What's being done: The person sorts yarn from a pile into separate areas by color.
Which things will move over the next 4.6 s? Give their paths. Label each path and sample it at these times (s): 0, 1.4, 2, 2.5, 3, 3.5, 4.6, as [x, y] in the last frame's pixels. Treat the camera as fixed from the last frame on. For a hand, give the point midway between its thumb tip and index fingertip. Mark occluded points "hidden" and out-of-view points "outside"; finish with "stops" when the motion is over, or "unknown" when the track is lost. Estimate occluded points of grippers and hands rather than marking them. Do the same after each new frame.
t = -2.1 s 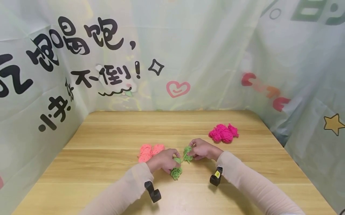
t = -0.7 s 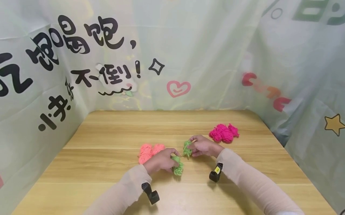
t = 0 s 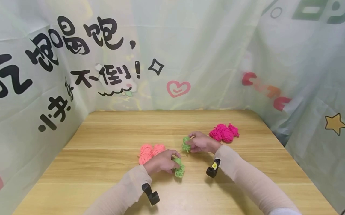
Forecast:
small green yarn bundle: [179, 168] [181, 170] [181, 158] [180, 148] [178, 140] [177, 135] [174, 126]
small green yarn bundle: [186, 145] [184, 136] [184, 133] stops
left hand: [183, 165] [186, 160] [185, 150] [183, 140] [179, 132] [179, 128] [177, 121]
right hand: [189, 141] [188, 132] stops

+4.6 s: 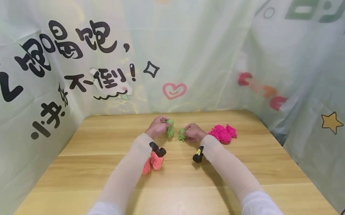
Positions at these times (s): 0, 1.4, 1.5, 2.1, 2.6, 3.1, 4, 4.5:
small green yarn bundle: [171, 128] [174, 138] stops
left hand: [173, 123] [177, 131] [176, 130] [173, 131] [171, 131] [165, 132] [150, 135] [143, 141]
right hand: [186, 132] [186, 132] [186, 132] [189, 130] [190, 128] [188, 128] [177, 138] [172, 142]

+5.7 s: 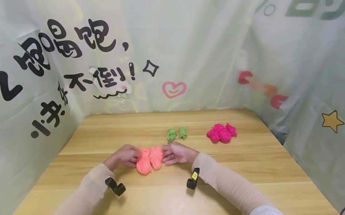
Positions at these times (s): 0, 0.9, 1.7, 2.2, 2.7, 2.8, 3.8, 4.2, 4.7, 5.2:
coral yarn skein: [143, 161] [144, 166] [140, 160] [136, 153] [134, 148] [133, 146] [126, 143] [123, 141] [120, 142] [120, 141]
left hand: [143, 155] [146, 158] [142, 152] [138, 146] [136, 141] [135, 141] [127, 137] [124, 136] [122, 137] [120, 135]
right hand: [164, 149] [161, 155] [161, 155] stops

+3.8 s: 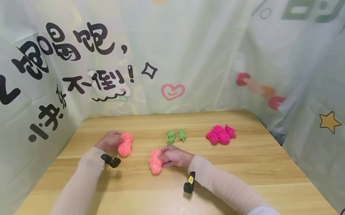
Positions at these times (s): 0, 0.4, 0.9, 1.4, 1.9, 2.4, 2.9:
coral yarn skein: [156, 162] [156, 162] [156, 162] [154, 161] [144, 151] [138, 146] [131, 144]
left hand: [126, 139] [123, 139] [120, 140] [119, 138] [117, 136] [118, 132] [115, 131]
right hand: [160, 157] [160, 157] [160, 157] [159, 155] [148, 146] [142, 141] [135, 140]

